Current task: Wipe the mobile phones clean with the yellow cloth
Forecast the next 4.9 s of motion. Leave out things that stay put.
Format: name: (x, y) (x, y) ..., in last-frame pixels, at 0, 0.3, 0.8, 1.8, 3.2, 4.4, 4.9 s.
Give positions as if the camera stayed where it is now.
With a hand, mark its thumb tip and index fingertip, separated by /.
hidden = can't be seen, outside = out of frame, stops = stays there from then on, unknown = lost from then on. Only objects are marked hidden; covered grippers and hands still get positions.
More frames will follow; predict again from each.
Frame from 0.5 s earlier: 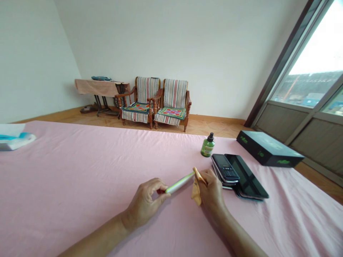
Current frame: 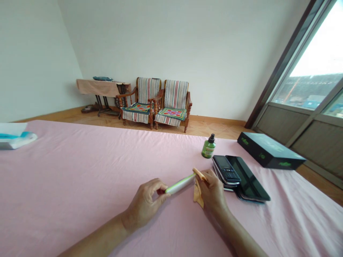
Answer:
white and green mobile phone: (180, 184) (180, 184) (180, 178) (177, 192) (158, 175) (174, 194) (182, 199)
yellow cloth: (199, 188) (199, 191) (200, 189) (171, 216) (186, 195) (194, 191) (192, 192)
left hand: (168, 195)/(168, 196) (167, 192)/(167, 194) (168, 187)/(169, 187) (171, 204)/(178, 193) (153, 172)/(153, 169) (171, 225)/(163, 200) (176, 223)/(177, 214)
right hand: (197, 176)/(192, 178) (194, 178)/(197, 186) (192, 178)/(193, 183) (181, 218)/(167, 202) (187, 188)/(179, 183) (194, 179)/(188, 175) (191, 184)/(184, 183)

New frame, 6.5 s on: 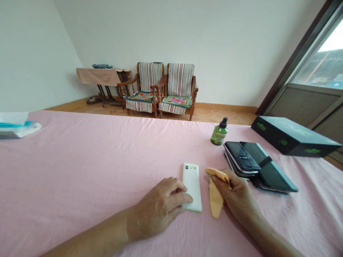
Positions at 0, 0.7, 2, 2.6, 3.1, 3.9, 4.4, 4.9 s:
white and green mobile phone: (192, 187) (193, 188) (191, 193) (191, 183) (192, 188) (191, 187) (192, 188) (188, 181)
yellow cloth: (215, 191) (215, 193) (190, 174) (191, 209) (206, 178) (201, 219) (215, 190) (213, 190)
left hand: (184, 208)/(195, 205) (184, 208)/(193, 205) (189, 215)/(192, 195) (190, 213)/(189, 178) (190, 217)/(190, 186) (191, 214)/(191, 187) (191, 216)/(190, 186) (186, 201)/(189, 185)
right hand: (213, 177)/(209, 176) (211, 178)/(207, 179) (192, 175)/(182, 175) (190, 206)/(183, 217) (200, 166)/(197, 170) (195, 222)/(193, 233) (205, 183)/(208, 193) (208, 176)/(201, 178)

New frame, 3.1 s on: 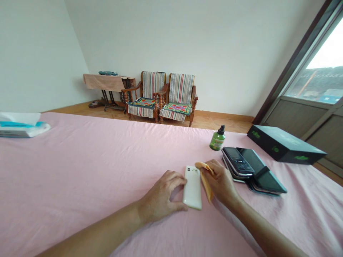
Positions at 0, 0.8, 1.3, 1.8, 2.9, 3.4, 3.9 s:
white and green mobile phone: (192, 187) (192, 186) (192, 187) (189, 180) (190, 180) (193, 188) (193, 196)
yellow cloth: (205, 178) (201, 214) (213, 187) (211, 186) (209, 190) (208, 194) (208, 200)
left hand: (191, 214)/(190, 185) (191, 210)/(192, 186) (192, 212)/(191, 186) (187, 198)/(190, 184) (186, 177)/(182, 186) (198, 199)/(189, 192) (201, 209)/(189, 198)
right hand: (200, 167)/(196, 171) (196, 217)/(194, 225) (205, 181)/(207, 190) (207, 174)/(201, 176) (204, 177)/(200, 186) (203, 181)/(199, 185) (199, 185)/(197, 191)

